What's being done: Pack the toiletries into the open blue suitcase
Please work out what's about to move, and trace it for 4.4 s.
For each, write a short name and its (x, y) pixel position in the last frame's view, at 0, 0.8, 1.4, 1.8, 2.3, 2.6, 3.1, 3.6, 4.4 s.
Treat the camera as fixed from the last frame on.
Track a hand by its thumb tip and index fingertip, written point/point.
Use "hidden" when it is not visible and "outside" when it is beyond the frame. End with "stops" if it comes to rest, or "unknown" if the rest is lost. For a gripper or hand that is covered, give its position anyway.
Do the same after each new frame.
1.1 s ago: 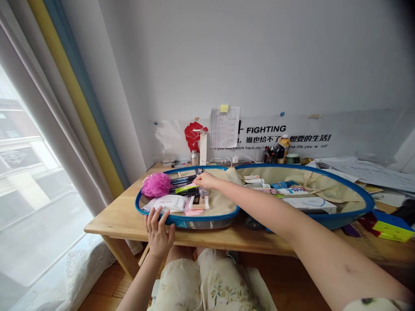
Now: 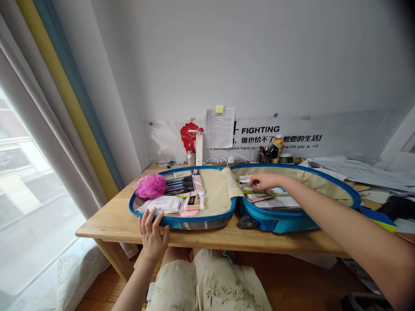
green packaged toothbrush: (253, 192) (253, 191) (203, 178) (179, 190) (180, 192) (180, 192) (180, 192) (180, 192) hidden
pink packaged toothbrush: (261, 199) (261, 199) (261, 199) (261, 199) (261, 199) (261, 199) (260, 199) (260, 179) (181, 189)
right hand: (256, 190)/(251, 187) (258, 197)/(257, 191) (211, 179)/(207, 179) (183, 192)/(180, 190) (198, 174)/(198, 174) (242, 184)/(242, 181) (265, 205)/(261, 199) (263, 188)/(266, 184) (189, 189)/(182, 187)

